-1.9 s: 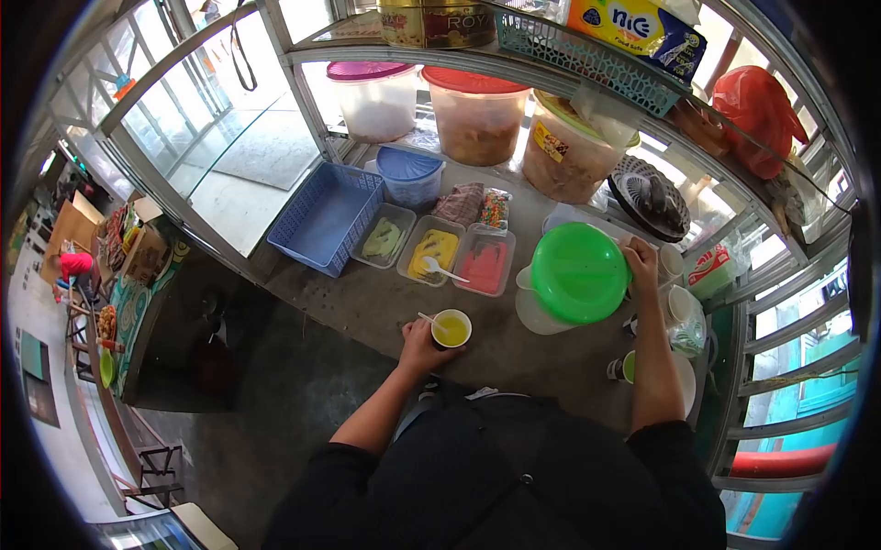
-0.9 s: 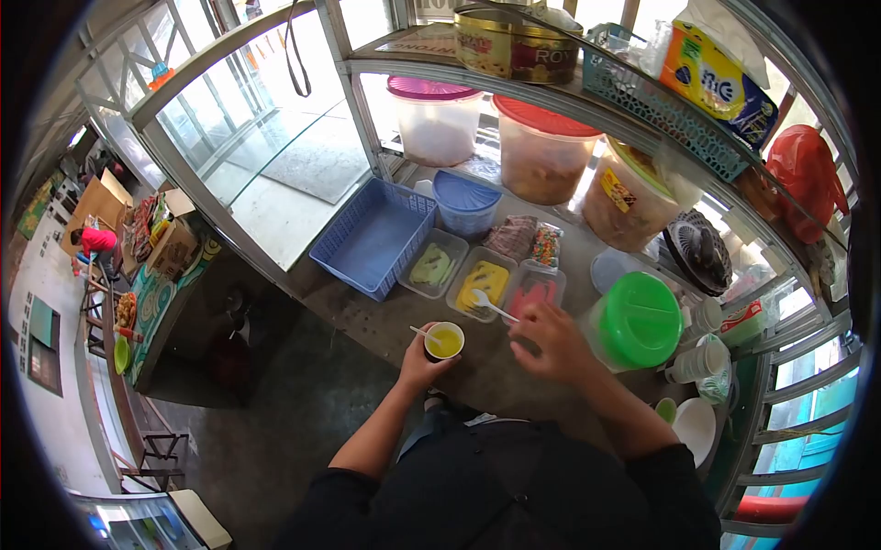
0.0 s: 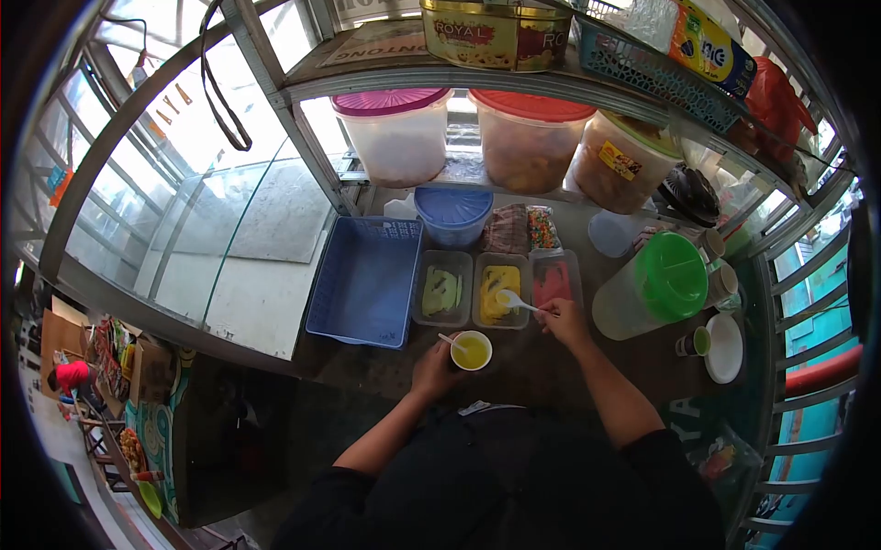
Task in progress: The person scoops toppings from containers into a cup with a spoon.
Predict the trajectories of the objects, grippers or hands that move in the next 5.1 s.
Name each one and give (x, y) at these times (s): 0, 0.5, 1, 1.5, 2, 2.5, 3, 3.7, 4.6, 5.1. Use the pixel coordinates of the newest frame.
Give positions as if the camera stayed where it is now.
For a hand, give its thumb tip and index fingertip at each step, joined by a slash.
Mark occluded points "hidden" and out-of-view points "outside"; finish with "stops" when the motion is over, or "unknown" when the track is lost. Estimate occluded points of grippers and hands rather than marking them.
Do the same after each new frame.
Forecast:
paper cup of yellow liquid: (471, 352) (467, 344) (468, 345) (468, 344) (467, 345) (468, 344) (467, 345) (533, 377) (631, 388) (648, 378)
white plastic spoon: (524, 305) (523, 299) (521, 294) (512, 306) (503, 325) (503, 324) (508, 313) (519, 305) stops
white plastic spoon: (453, 342) (455, 329) (456, 330) (456, 329) (456, 328) (456, 327) (455, 329) (523, 361) (652, 383) (667, 365)
left hand: (472, 371)/(460, 334) (461, 364)/(450, 330) (463, 365)/(452, 332) (462, 364)/(454, 330) (463, 364)/(454, 330) (463, 365)/(453, 331) (479, 363)/(454, 328) (542, 397)/(527, 358) (639, 403)/(627, 365) (651, 394)/(646, 357)
right hand: (539, 312)/(540, 311) (544, 304)/(545, 303) (543, 300)/(545, 300) (537, 308)/(536, 307) (524, 319)/(523, 318) (525, 319)/(526, 319) (531, 306)/(531, 307) (550, 329)/(553, 307) (655, 386)/(653, 380) (676, 354)/(672, 353)

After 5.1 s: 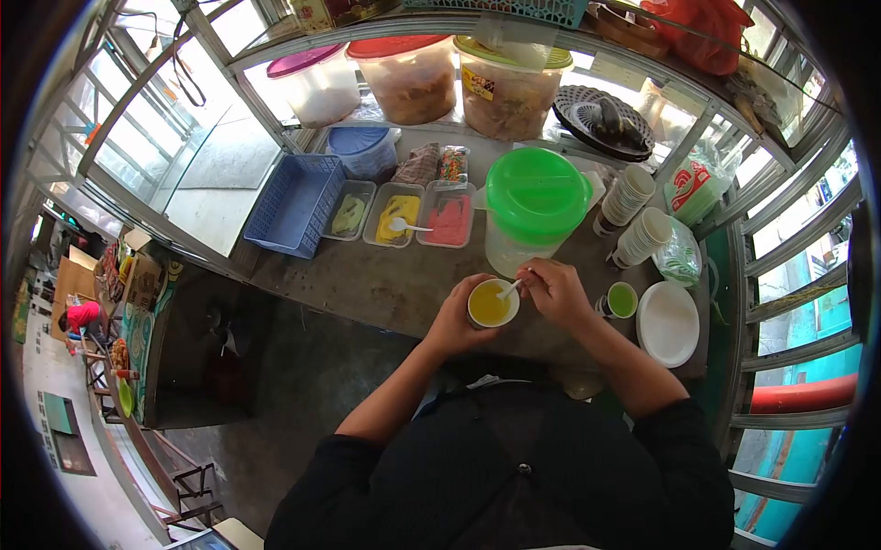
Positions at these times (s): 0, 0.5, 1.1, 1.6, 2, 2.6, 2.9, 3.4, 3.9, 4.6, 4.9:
paper cup of yellow liquid: (493, 304) (491, 298) (489, 305) (480, 322) (441, 315) (382, 283) (349, 271) stops
white plastic spoon: (409, 227) (409, 227) (409, 227) (409, 227) (409, 227) (409, 227) (409, 227) (407, 226) (406, 208) (403, 226) (406, 227)
white plastic spoon: (511, 289) (521, 280) (488, 307) (482, 303) (458, 301) (390, 276) (357, 264) (364, 259) stops
left hand: (499, 326)/(489, 277) (504, 321)/(486, 273) (507, 331)/(492, 277) (494, 345)/(479, 297) (456, 334)/(435, 293) (391, 302)/(381, 262) (356, 291)/(349, 254) stops
right hand: (522, 277)/(522, 277) (573, 259)/(557, 266) (507, 323)/(497, 318) (483, 290)/(482, 286) (473, 283)/(465, 290) (402, 270)/(401, 267) (369, 252)/(370, 244) (421, 232)/(429, 224) (420, 216)/(425, 215) (418, 233)/(420, 234) (425, 233)/(428, 236)

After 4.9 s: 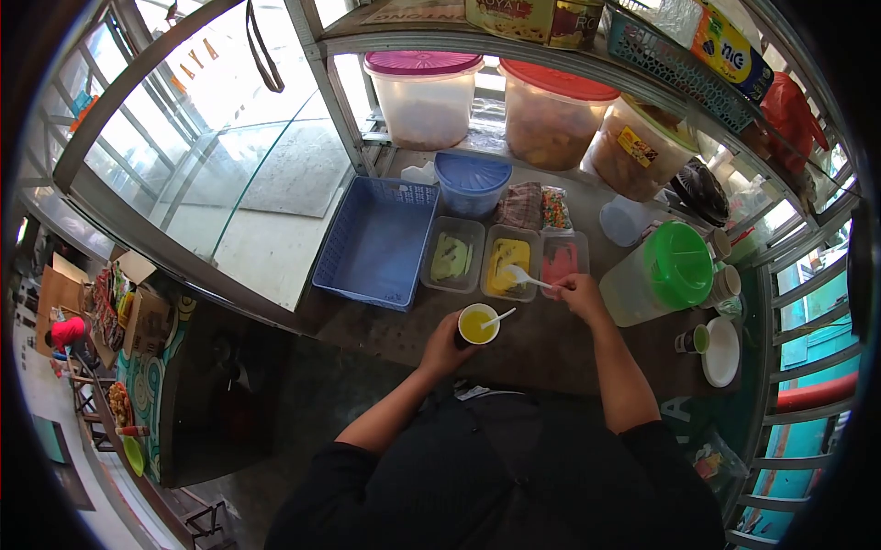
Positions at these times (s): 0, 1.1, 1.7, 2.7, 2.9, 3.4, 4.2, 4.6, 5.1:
white plastic spoon: (529, 279) (511, 306) (515, 309) (518, 307) (521, 308) (522, 306) (522, 304) (508, 309) (523, 274)
left hand: (482, 346)/(468, 312) (481, 344)/(466, 309) (478, 344)/(466, 309) (481, 345)/(466, 309) (481, 344)/(466, 309) (480, 345)/(466, 308) (481, 345)/(466, 309) (482, 345)/(467, 309) (500, 337)/(475, 300)
right hand: (555, 288)/(554, 289) (544, 305)/(542, 303) (549, 305)/(547, 303) (554, 301)/(551, 298) (557, 300)/(554, 298) (558, 299)/(557, 296) (550, 296)/(552, 294) (537, 299)/(535, 296) (545, 274)/(548, 268)

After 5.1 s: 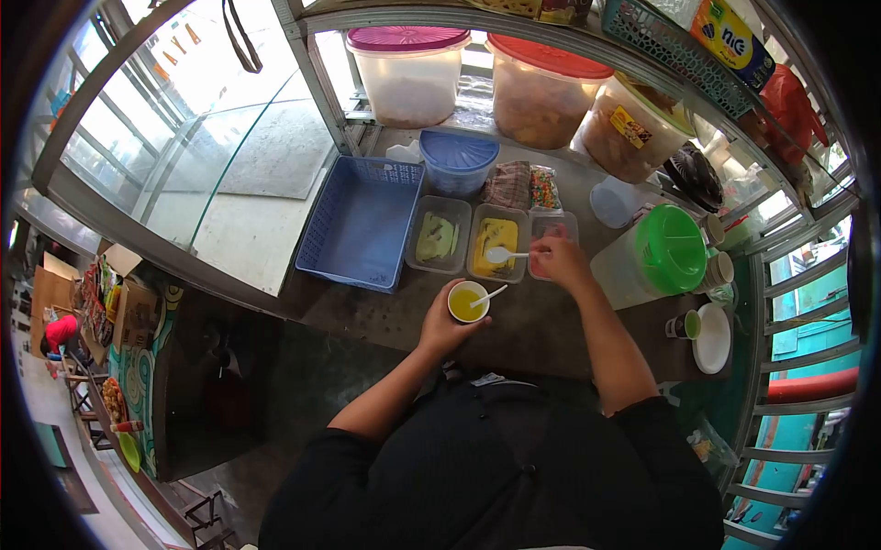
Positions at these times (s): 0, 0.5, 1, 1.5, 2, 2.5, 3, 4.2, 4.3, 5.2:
paper cup of yellow liquid: (468, 302) (551, 325) (624, 348) (627, 340) (641, 343) (647, 347) (645, 340) (660, 341) stops
white plastic spoon: (489, 296) (571, 318) (645, 338) (644, 330) (666, 331) (668, 341) (669, 336) (682, 350) stops
left hand: (486, 320)/(461, 282) (558, 343)/(552, 301) (627, 370)/(628, 325) (631, 357)/(627, 319) (650, 362)/(643, 318) (657, 367)/(649, 325) (657, 358)/(644, 317) (673, 359)/(662, 316) (672, 359)/(661, 316) unknown
right hand: (533, 255)/(536, 248) (572, 321)/(567, 310) (656, 340)/(646, 338) (656, 317)/(646, 325) (678, 334)/(673, 331) (675, 346)/(670, 342) (672, 340)/(667, 334) (684, 346)/(681, 340) stops

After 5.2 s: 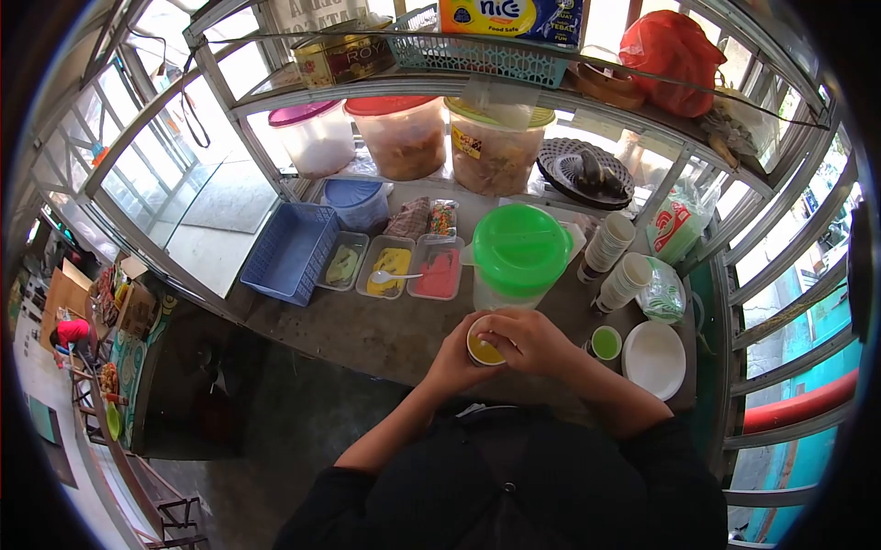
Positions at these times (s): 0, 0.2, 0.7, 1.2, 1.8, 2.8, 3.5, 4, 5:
paper cup of yellow liquid: (489, 344) (490, 345) (494, 350) (464, 352) (428, 353) (453, 340) (458, 343) (436, 342) (352, 315)
white plastic spoon: (485, 341) (490, 343) (503, 348) (471, 353) (435, 359) (478, 341) (463, 336) (451, 340) (338, 304)
right hand: (488, 342)/(479, 330) (497, 336)/(488, 325) (508, 352)/(501, 341) (479, 355)/(477, 349) (455, 368)/(438, 362) (491, 342)/(487, 337) (494, 347)/(478, 342) (463, 333)/(459, 334) (348, 310)/(341, 303)

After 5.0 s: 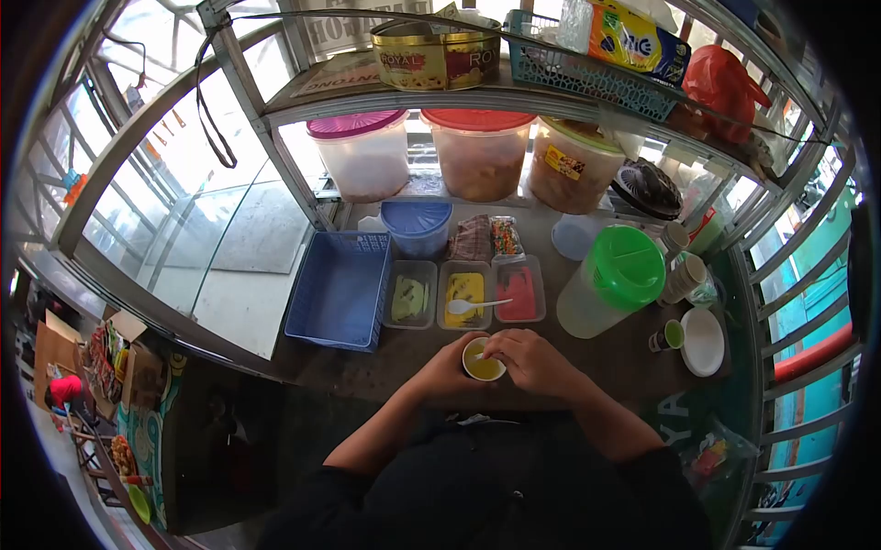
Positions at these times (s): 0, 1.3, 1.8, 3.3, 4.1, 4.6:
paper cup of yellow liquid: (483, 360) (447, 355) (444, 345) (449, 366) (453, 361) (467, 370)
white plastic spoon: (483, 355) (462, 346) (465, 343) (461, 351) (454, 358) (473, 352)
left hand: (493, 385)/(492, 339) (452, 379)/(451, 330) (452, 369)/(446, 320) (453, 389)/(454, 341) (461, 384)/(460, 335) (473, 394)/(475, 346)
right hand: (497, 359)/(489, 354) (469, 338)/(464, 333) (486, 338)/(476, 341) (471, 339)/(474, 332) (461, 370)/(455, 363) (482, 336)/(481, 335)

